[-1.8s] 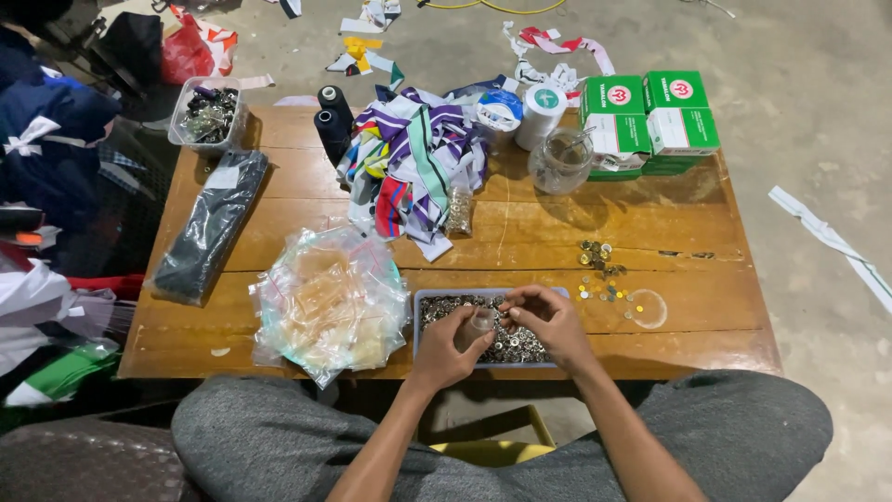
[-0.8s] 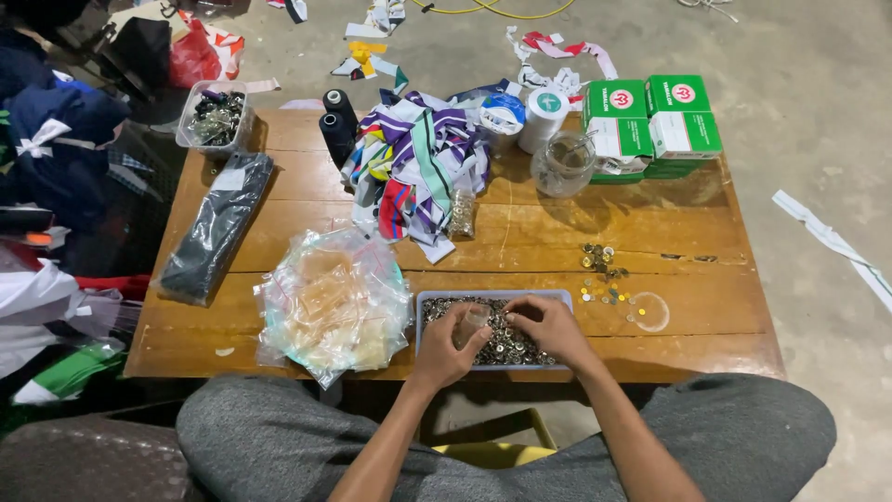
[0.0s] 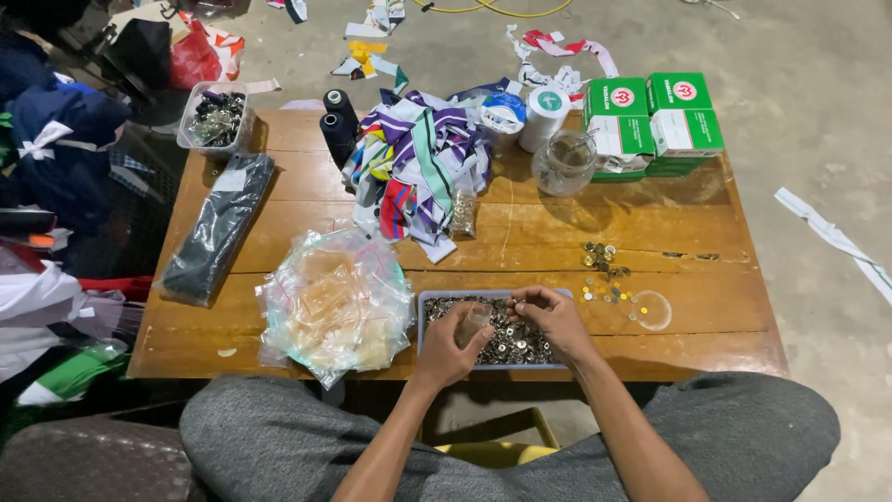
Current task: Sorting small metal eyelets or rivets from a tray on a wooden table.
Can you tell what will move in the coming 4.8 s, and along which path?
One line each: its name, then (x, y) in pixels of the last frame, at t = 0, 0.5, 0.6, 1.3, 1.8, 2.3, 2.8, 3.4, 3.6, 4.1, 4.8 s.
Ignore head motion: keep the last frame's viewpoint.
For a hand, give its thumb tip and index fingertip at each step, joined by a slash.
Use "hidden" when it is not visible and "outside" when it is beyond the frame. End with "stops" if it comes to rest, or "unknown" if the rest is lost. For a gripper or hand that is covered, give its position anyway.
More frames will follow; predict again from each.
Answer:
left hand: (494, 329)/(485, 313) (504, 344)/(492, 320) (505, 343)/(494, 319) (498, 332)/(489, 323) (498, 334)/(486, 322) (498, 334)/(488, 323) (501, 335)/(488, 323) (503, 336)/(489, 321) (503, 336)/(489, 322) (504, 338)/(488, 321) (493, 323)/(487, 313)
right hand: (515, 309)/(514, 292) (509, 323)/(500, 307) (511, 318)/(502, 301) (518, 312)/(511, 297) (518, 316)/(514, 298) (511, 315)/(513, 303) (506, 318)/(506, 304) (513, 313)/(517, 309) (514, 309)/(513, 301) (508, 309)/(510, 295) (507, 326)/(505, 304)

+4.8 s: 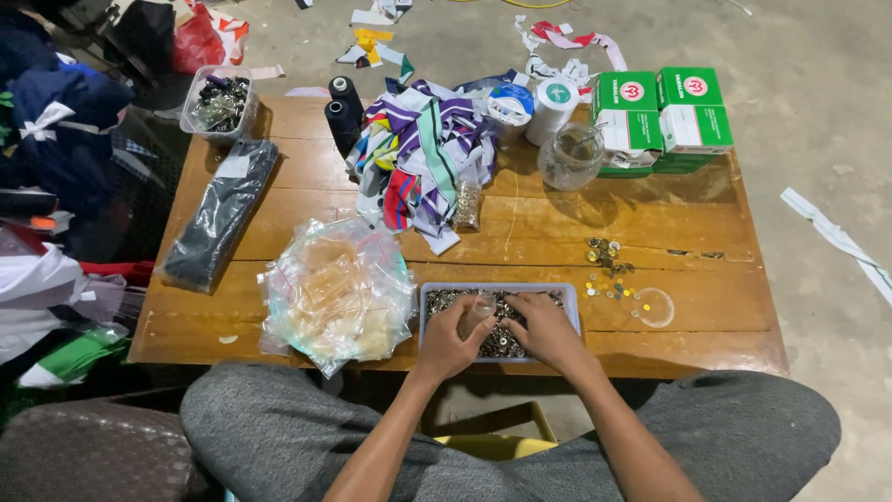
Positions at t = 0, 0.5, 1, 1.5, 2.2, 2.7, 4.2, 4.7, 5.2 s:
right hand: (509, 321)/(507, 300) (523, 313)/(511, 294) (520, 301)/(515, 289) (519, 300)/(512, 287) (509, 312)/(507, 295) (507, 314)/(497, 304) (519, 318)/(510, 296) (521, 320)/(513, 297) (516, 310)/(509, 295)

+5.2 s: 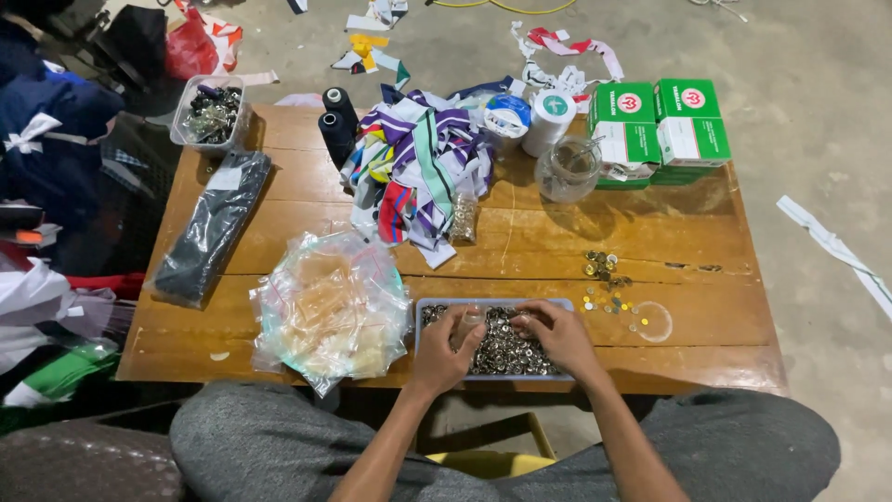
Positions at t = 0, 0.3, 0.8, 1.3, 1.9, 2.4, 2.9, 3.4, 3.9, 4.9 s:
small clear plastic jar: (467, 328) (473, 340) (478, 340) (479, 341) (479, 338) (476, 339) (468, 334) (473, 339) (489, 345) (466, 329)
left hand: (487, 332)/(483, 321) (492, 340)/(487, 327) (493, 347)/(487, 331) (495, 347)/(487, 333) (493, 346)/(487, 332) (489, 344)/(482, 331) (484, 337)/(477, 329) (493, 341)/(480, 329) (501, 352)/(491, 327) (484, 341)/(476, 311)
right hand: (517, 329)/(509, 313) (515, 330)/(513, 315) (512, 330)/(513, 319) (510, 329)/(515, 322) (510, 341)/(511, 336) (522, 334)/(515, 326) (516, 333)/(513, 326) (521, 331)/(521, 320) (520, 336)/(517, 326) (524, 328)/(513, 314)

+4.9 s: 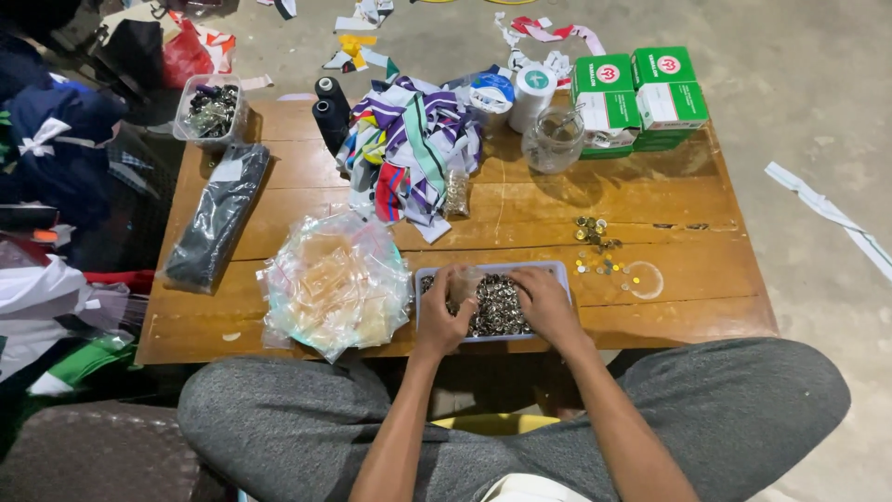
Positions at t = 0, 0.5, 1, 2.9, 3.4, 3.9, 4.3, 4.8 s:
small clear plastic jar: (460, 286) (461, 284) (481, 303) (482, 287) (476, 284) (463, 281) (467, 288) (476, 291)
left hand: (478, 296)/(469, 269) (481, 294)/(461, 264) (492, 320)/(487, 309) (495, 297)/(499, 282) (490, 297)/(492, 282) (484, 282)/(482, 275) (485, 290)/(479, 281) (495, 296)/(492, 287)

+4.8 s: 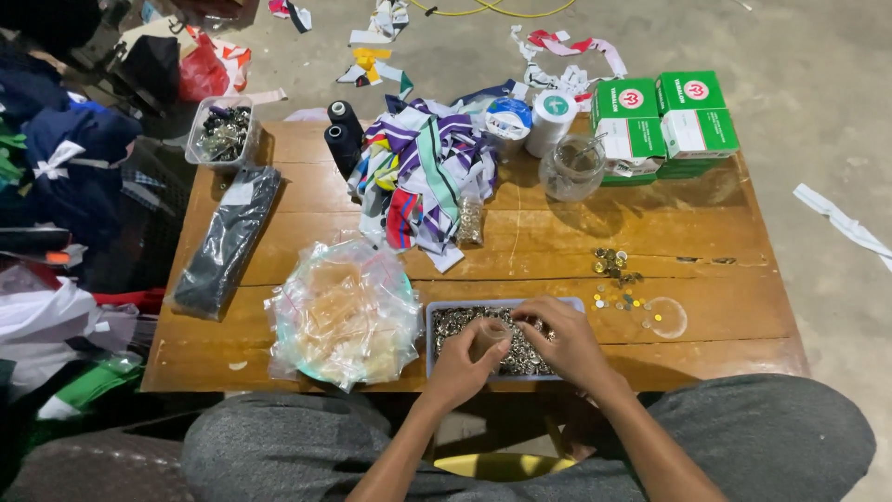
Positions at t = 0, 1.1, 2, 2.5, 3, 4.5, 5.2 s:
small clear plastic jar: (489, 337) (472, 328) (477, 338) (481, 337) (497, 336) (470, 322) (466, 327)
left hand: (510, 345)/(506, 332) (491, 346)/(483, 315) (496, 336)/(494, 327) (498, 336)/(498, 327) (500, 347)/(499, 325) (490, 332)/(478, 316) (483, 327)/(481, 320)
right hand: (518, 329)/(511, 318) (514, 344)/(509, 331) (518, 337)/(517, 333) (526, 334)/(531, 331) (522, 323)/(507, 313) (528, 326)/(522, 319) (522, 338)/(519, 331)

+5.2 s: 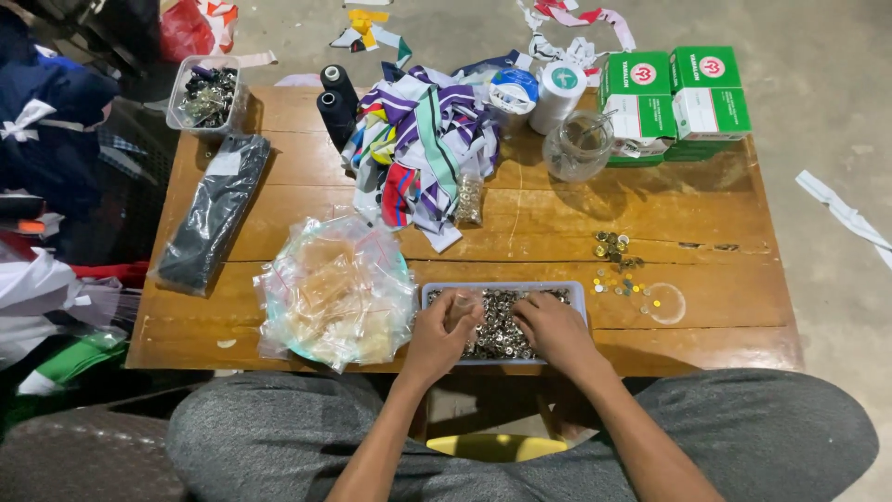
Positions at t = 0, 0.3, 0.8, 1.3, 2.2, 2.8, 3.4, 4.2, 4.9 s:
small clear plastic jar: (463, 310) (482, 316) stops
left hand: (481, 310)/(478, 302) (503, 324)/(495, 311) (500, 327)/(504, 313) (497, 328)/(498, 312) (495, 330)/(494, 315) stops
right hand: (519, 321)/(517, 313) (518, 304)/(514, 296) (524, 309)/(519, 297) (520, 318)/(510, 306) (530, 312)/(518, 298) (527, 316)/(514, 302) (527, 311)/(527, 307) (519, 310)/(517, 300) (512, 312)/(509, 295)

